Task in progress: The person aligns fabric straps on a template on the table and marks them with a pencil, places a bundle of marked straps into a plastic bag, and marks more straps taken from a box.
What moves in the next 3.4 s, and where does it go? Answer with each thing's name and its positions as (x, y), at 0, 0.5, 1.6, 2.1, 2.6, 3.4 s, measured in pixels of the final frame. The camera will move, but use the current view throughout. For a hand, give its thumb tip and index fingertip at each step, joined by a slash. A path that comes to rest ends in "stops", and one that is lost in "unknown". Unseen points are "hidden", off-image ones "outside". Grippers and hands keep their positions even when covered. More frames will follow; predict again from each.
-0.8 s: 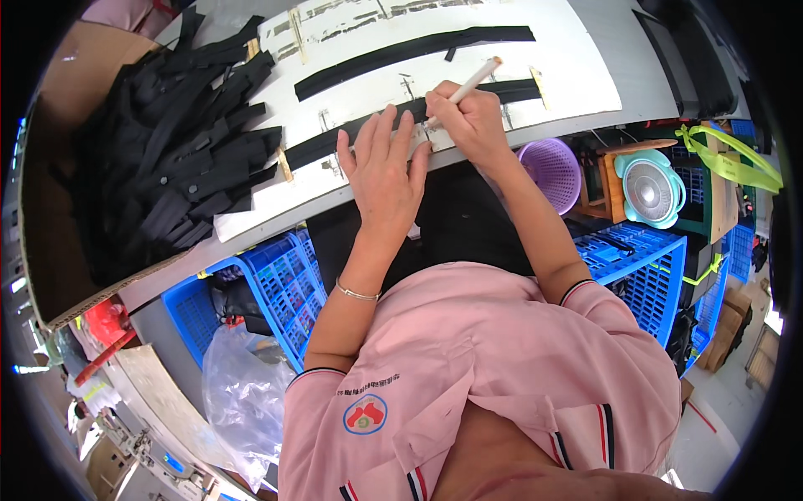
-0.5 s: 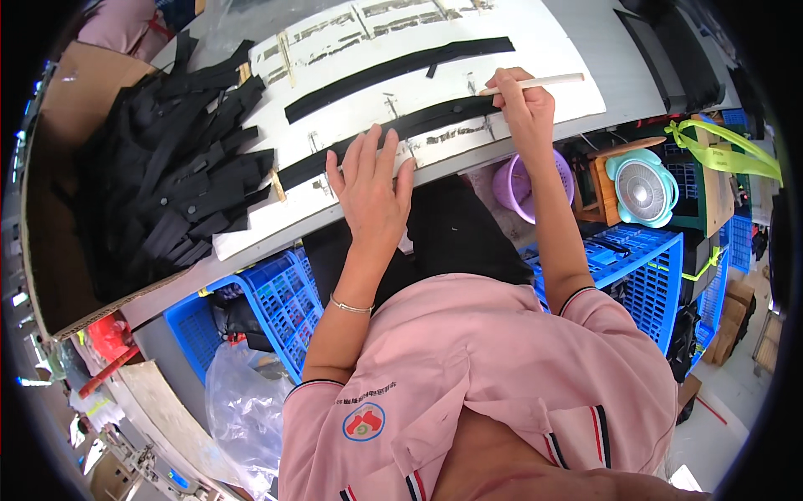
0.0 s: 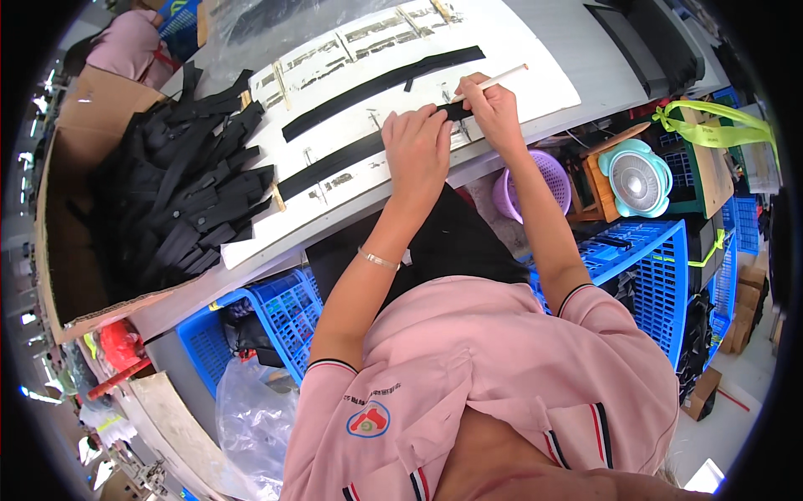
white pencil: (491, 81) (487, 79) (492, 79) (511, 98) (512, 89) (438, 77)
black fabric strap: (374, 143) (374, 143) (374, 143) (374, 143) (374, 143) (340, 84)
right hand: (462, 81)/(456, 95) (464, 84)/(461, 100) (468, 80)/(462, 96) (488, 95)/(482, 112) (477, 109)/(473, 128) (421, 80)/(418, 62)

